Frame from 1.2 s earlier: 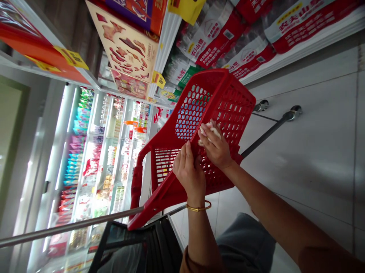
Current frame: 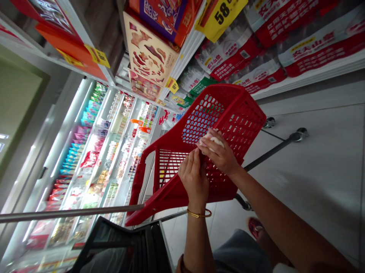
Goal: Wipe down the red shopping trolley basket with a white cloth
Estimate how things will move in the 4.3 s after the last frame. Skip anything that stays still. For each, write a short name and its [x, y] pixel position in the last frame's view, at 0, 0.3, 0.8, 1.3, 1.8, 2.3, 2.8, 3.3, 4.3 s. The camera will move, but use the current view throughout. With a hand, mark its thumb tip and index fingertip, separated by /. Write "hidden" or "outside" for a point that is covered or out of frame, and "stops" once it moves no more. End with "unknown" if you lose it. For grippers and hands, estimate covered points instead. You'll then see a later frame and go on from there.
red shopping trolley: [198, 148] [197, 149] [195, 149] [191, 151] [190, 155] [188, 160] [186, 162] [185, 162] [189, 161]
white cloth: [212, 140] [225, 121] [219, 126] [205, 141] [225, 128] [222, 127] [225, 123] [233, 113] [227, 138]
left hand: [200, 162]/[199, 148] [201, 162]/[197, 148] [208, 159]/[197, 145] [206, 165]/[197, 148] [211, 163]/[201, 148] [216, 164]/[204, 147] [216, 164]/[205, 147] [215, 164]/[205, 147] [211, 160]/[205, 146]
right hand: [204, 151]/[194, 148] [215, 132]/[205, 129] [208, 137]/[201, 136] [198, 151]/[192, 147] [211, 138]/[205, 136] [210, 140]/[201, 136] [212, 136]/[206, 134] [220, 124]/[214, 122] [214, 152]/[209, 142]

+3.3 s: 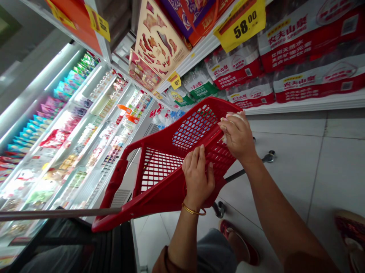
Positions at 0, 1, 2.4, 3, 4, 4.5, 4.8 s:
red shopping trolley: [181, 157] [186, 156] [194, 154] [197, 155] stops
white cloth: [236, 119] [225, 142] [225, 145] [228, 157] [233, 143] [231, 145] [237, 151]
right hand: [222, 127]/[216, 124] [210, 152]/[208, 142] [208, 151]/[209, 141] [216, 164]/[216, 155] [215, 150]/[217, 139] [219, 150]/[218, 139] [227, 156]/[232, 147]

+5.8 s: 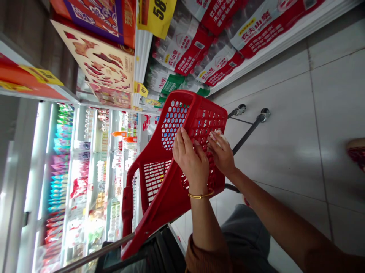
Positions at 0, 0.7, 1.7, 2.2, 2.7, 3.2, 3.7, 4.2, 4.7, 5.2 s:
white cloth: [218, 138] [204, 131] [218, 143] [199, 141] [203, 140] [214, 143] [216, 143] [212, 141] [201, 130] [214, 137]
left hand: [196, 142]/[182, 127] [190, 149]/[184, 132] [184, 157]/[179, 144] [183, 159]/[179, 147] [182, 159]/[178, 147] [183, 156]/[179, 145] [198, 146]/[181, 134] [192, 148]/[183, 132] [189, 152]/[185, 135] [189, 151]/[184, 134]
right hand: [210, 147]/[209, 137] [197, 143]/[192, 135] [214, 152]/[209, 146] [191, 154]/[185, 147] [199, 149]/[194, 143] [209, 152]/[206, 145] [212, 152]/[209, 144] [207, 152]/[205, 143] [191, 142]/[182, 136] [207, 147]/[202, 140]

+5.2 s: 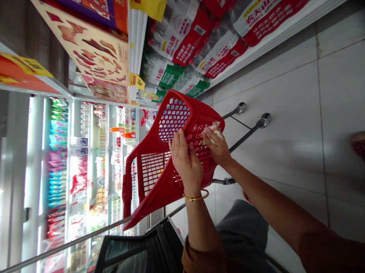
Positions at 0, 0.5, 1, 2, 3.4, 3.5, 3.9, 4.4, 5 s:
red shopping trolley: [173, 149] [174, 149] [173, 150] [172, 149] [171, 145] [171, 145] [171, 144] [174, 144] [177, 143]
white cloth: [215, 130] [217, 134] [199, 121] [216, 134] [195, 127] [193, 128] [192, 132] [201, 137] [219, 139]
left hand: [189, 146]/[184, 128] [191, 145]/[183, 128] [190, 145]/[185, 129] [188, 151]/[183, 138] [175, 164]/[182, 156] [173, 165]/[181, 158] [180, 160]/[183, 156] [198, 160]/[192, 143] [196, 153]/[192, 140]
right hand: [207, 142]/[202, 134] [208, 145]/[208, 136] [192, 135]/[183, 126] [212, 143]/[211, 131] [192, 146]/[184, 141] [191, 146]/[183, 142] [191, 149]/[183, 146] [196, 156]/[193, 143] [216, 148]/[213, 139]

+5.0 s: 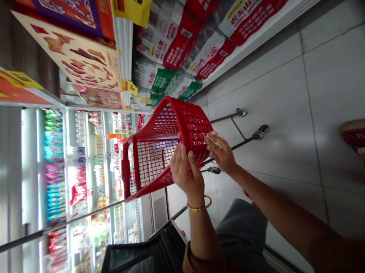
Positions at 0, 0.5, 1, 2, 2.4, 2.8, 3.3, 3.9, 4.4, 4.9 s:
white cloth: [213, 139] [201, 133] [209, 136] [188, 124] [193, 132] [203, 139] [203, 149] [189, 151] [184, 146] [183, 142]
left hand: [190, 155]/[184, 142] [190, 155]/[185, 143] [190, 155]/[185, 142] [189, 159]/[188, 147] [188, 163]/[187, 153] [186, 167]/[183, 160] [182, 174]/[181, 169] [183, 173]/[180, 161] [181, 174]/[178, 163] [181, 176]/[178, 165]
right hand: [211, 148]/[207, 139] [193, 148]/[186, 137] [203, 146]/[198, 137] [184, 138]/[174, 130] [191, 146]/[182, 137] [203, 150]/[196, 141] [200, 159]/[194, 151] [182, 169]/[172, 159] [179, 160]/[169, 155] [177, 153]/[167, 148]

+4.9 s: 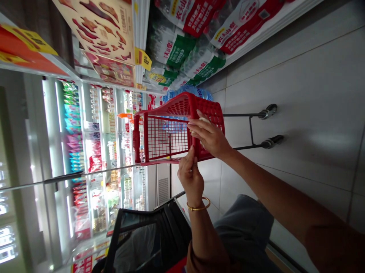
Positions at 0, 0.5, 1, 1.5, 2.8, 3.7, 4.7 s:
white cloth: [202, 121] [196, 117] [200, 142] [201, 131] [220, 145] [214, 139] [202, 140]
right hand: [194, 134]/[184, 127] [192, 121]/[186, 112] [196, 160]/[189, 151] [199, 135]/[193, 127] [221, 156]/[216, 148] [208, 151]/[204, 142] [195, 155]/[189, 147]

